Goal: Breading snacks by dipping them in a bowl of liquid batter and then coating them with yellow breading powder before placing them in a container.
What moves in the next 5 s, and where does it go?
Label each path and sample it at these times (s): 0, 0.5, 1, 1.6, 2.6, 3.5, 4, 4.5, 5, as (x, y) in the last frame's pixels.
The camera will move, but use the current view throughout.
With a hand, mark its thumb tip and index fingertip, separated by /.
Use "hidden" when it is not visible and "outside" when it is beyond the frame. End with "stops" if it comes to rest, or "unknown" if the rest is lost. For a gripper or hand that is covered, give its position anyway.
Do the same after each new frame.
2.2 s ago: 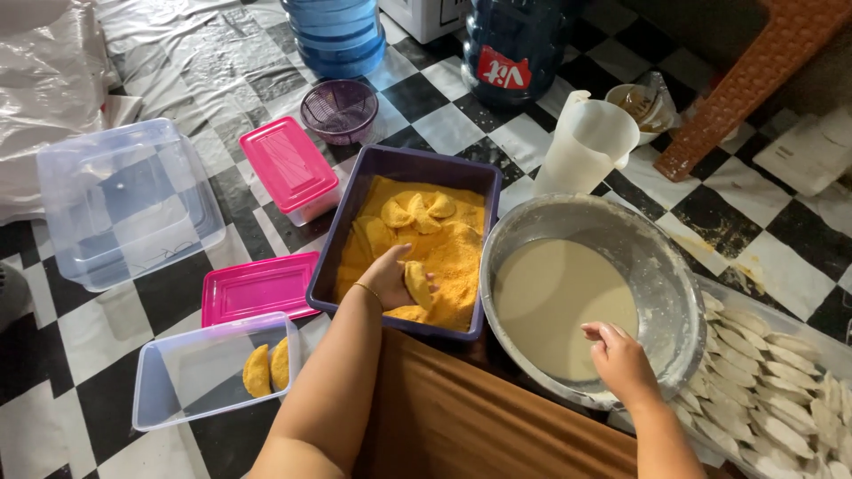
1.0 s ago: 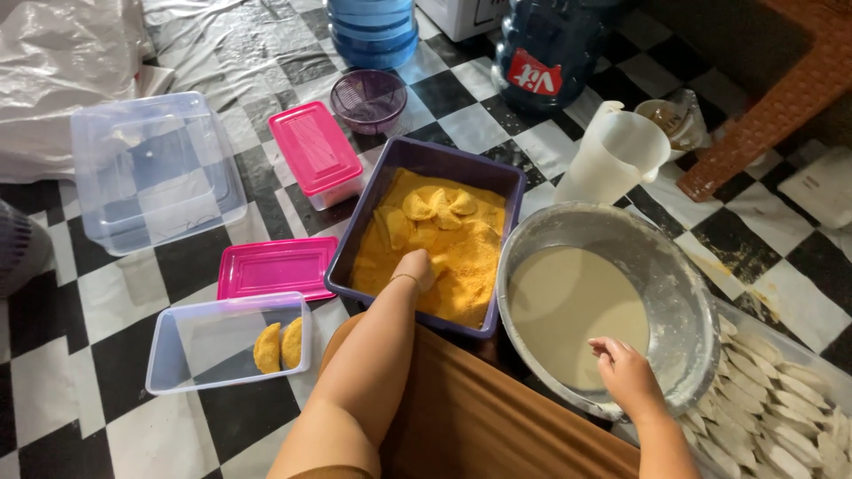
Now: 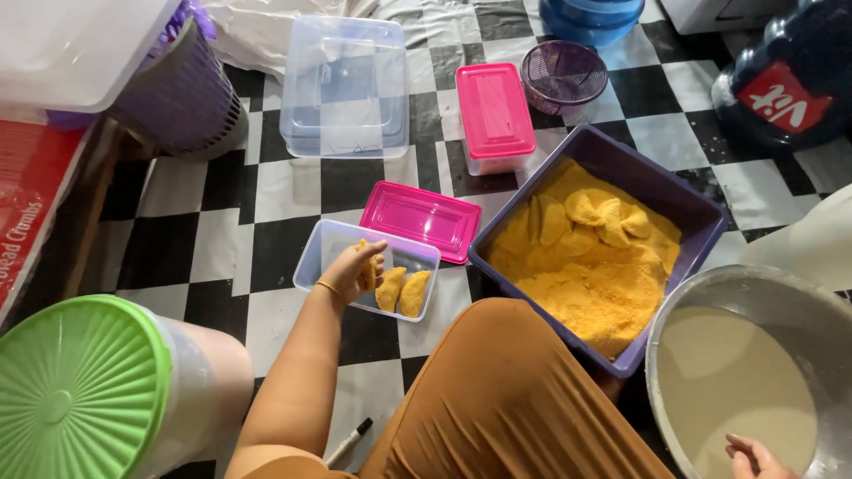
yellow breaded half-moon snack: (554, 222) (554, 222) (554, 222) hidden (386, 236) (656, 311) (657, 334) (661, 338) (658, 341)
left hand: (383, 246)/(381, 252) (366, 275)/(369, 275) (380, 248)/(371, 251) (552, 209)/(547, 205) (384, 233)/(374, 222) (654, 312)/(632, 254) (660, 334)/(640, 271) (661, 338)/(642, 276) (660, 343)/(647, 279)
right hand: (741, 457)/(732, 440) (744, 461)/(735, 444) (741, 459)/(735, 441) (734, 456)/(729, 443) (737, 445)/(735, 435) (827, 427)/(832, 387) (729, 363)/(702, 318) (712, 357)/(683, 311) (705, 356)/(676, 313)

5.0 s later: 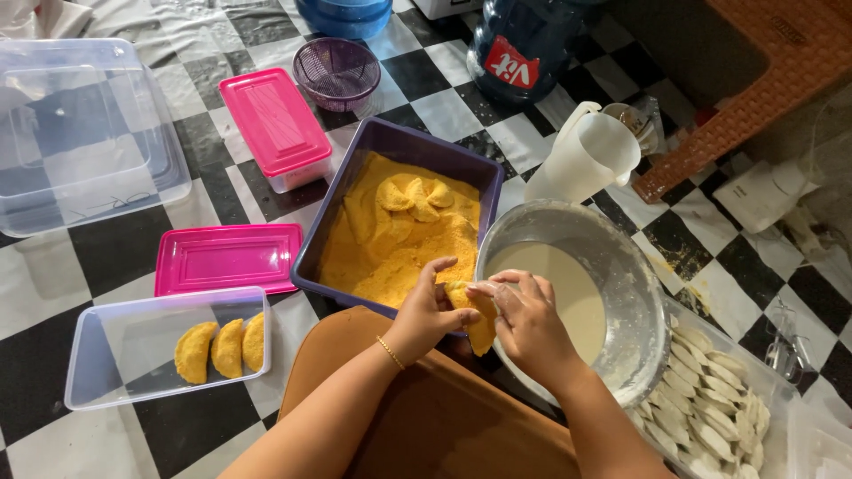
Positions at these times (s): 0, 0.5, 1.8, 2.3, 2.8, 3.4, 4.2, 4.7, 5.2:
yellow breaded half-moon snack: (475, 314) (450, 276) (436, 271) (447, 267) (421, 270) (306, 310) (150, 365) (161, 359) (160, 369)
left hand: (476, 316)/(452, 261) (460, 282)/(437, 238) (436, 262)/(434, 268) (440, 274)/(431, 273) (419, 283)/(419, 261) (419, 261)/(422, 258) (171, 363)/(149, 350) (164, 349)/(158, 353) (380, 219)/(387, 215)
right hand: (507, 316)/(476, 288) (560, 313)/(535, 275) (598, 369)/(587, 342) (591, 367)/(580, 343) (587, 363)/(580, 345) (578, 364)/(573, 350) (579, 359)/(574, 352) (580, 363)/(573, 350) (579, 369)/(575, 358)

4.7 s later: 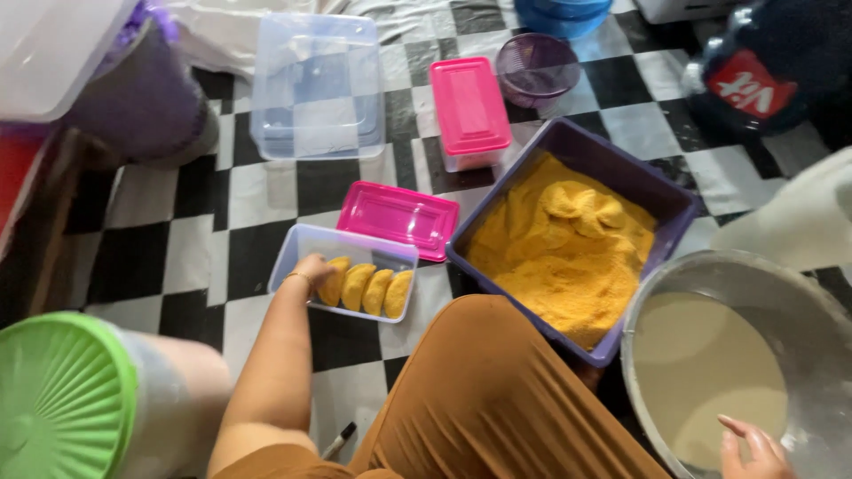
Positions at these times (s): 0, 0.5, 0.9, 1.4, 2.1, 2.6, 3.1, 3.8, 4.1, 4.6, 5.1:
yellow breaded half-moon snack: (558, 200) (558, 200) (542, 196) (552, 203) (314, 265) (310, 274) (306, 283) stops
yellow breaded half-moon snack: hidden hidden hidden hidden hidden hidden hidden (547, 220) (515, 224) (449, 232) (385, 285)
left hand: (335, 273)/(330, 275) (542, 213)/(550, 212) (541, 194)/(547, 185) (549, 217)/(562, 196) (312, 270)/(311, 246) (323, 271)/(323, 267) (548, 203)/(544, 211) (549, 236)/(553, 212) (552, 233)/(561, 212) (458, 242)/(448, 215) (385, 294)/(378, 282)
right hand: (732, 444)/(727, 426) (732, 449)/(730, 434) (719, 447)/(714, 433) (723, 444)/(717, 432) (730, 433)/(726, 422) (733, 446)/(731, 432) (720, 444)/(716, 433) (705, 447)/(701, 434) (713, 442)/(706, 427) (723, 427)/(717, 414) (712, 426)/(710, 417)

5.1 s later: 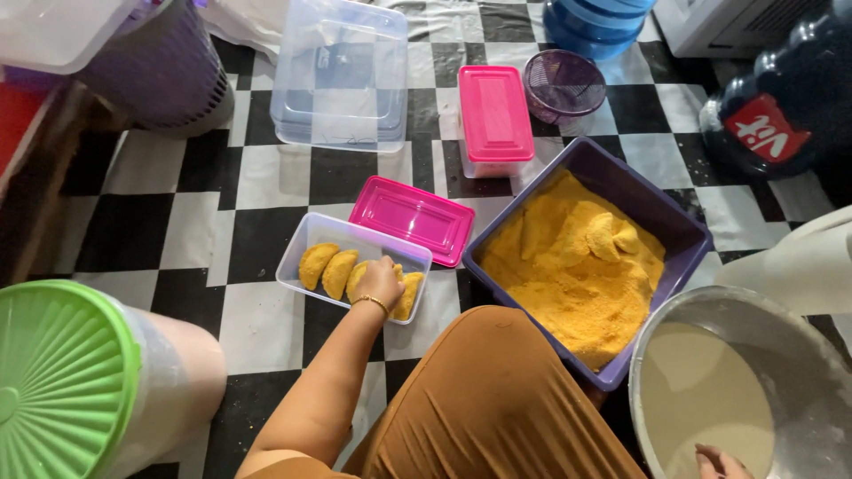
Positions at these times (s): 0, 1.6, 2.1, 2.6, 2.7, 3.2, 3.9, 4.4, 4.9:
yellow breaded half-moon snack: hidden hidden hidden (566, 241) (556, 240) (541, 242) (382, 278) stops
left hand: (398, 285)/(392, 272) (405, 269)/(401, 266) (529, 237)/(530, 232) (555, 251)/(552, 237) (548, 242)/(553, 238) (522, 253)/(529, 231) (388, 285)/(378, 266) (489, 233)/(491, 225) (588, 238)/(578, 247)

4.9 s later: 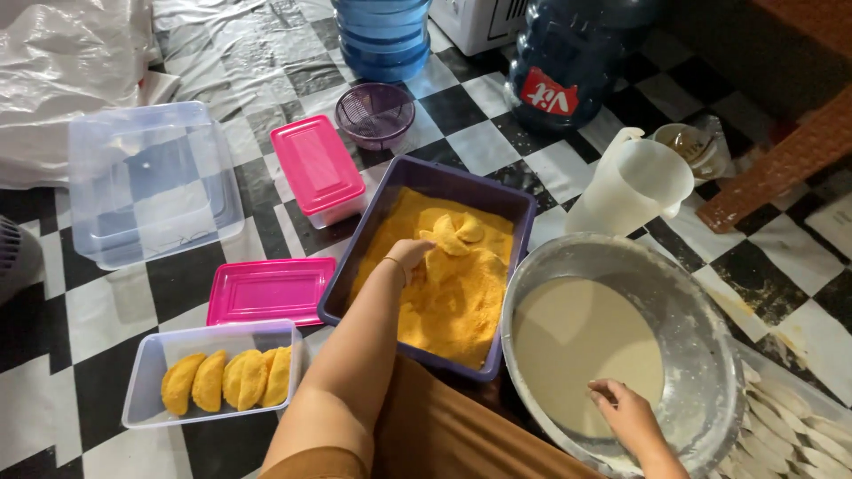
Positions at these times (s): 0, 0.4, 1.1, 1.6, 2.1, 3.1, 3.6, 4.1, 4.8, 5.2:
yellow breaded half-moon snack: (449, 237) (428, 252) (339, 267) (272, 280) (225, 377) stops
yellow breaded half-moon snack: hidden (436, 241) (436, 241) (436, 241) (436, 241) (421, 239) (418, 228) (381, 226) (201, 379) (210, 381)
left hand: (430, 244)/(428, 254) (428, 253)/(431, 247) (416, 239)/(416, 225) (280, 294)/(266, 274) (234, 373)/(224, 367) (429, 250)/(414, 243) (415, 240)/(421, 229) (379, 249)/(378, 231) (201, 382)/(187, 365) (209, 378)/(210, 381)

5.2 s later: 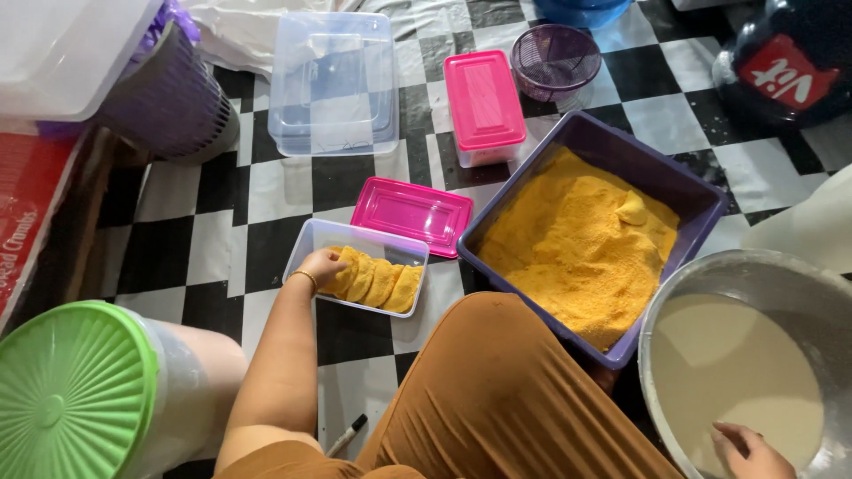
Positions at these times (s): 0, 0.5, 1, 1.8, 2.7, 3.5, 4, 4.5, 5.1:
yellow breaded half-moon snack: (632, 209) (632, 209) (633, 205) (634, 198) (597, 195) (414, 223) (319, 257) (319, 272) (319, 272)
left hand: (343, 268)/(342, 270) (475, 199)/(475, 190) (650, 228)/(630, 230) (623, 208)/(626, 193) (588, 191)/(594, 191) (424, 230)/(412, 200) (312, 259)/(305, 247) (317, 233)/(311, 228) (628, 224)/(629, 225)

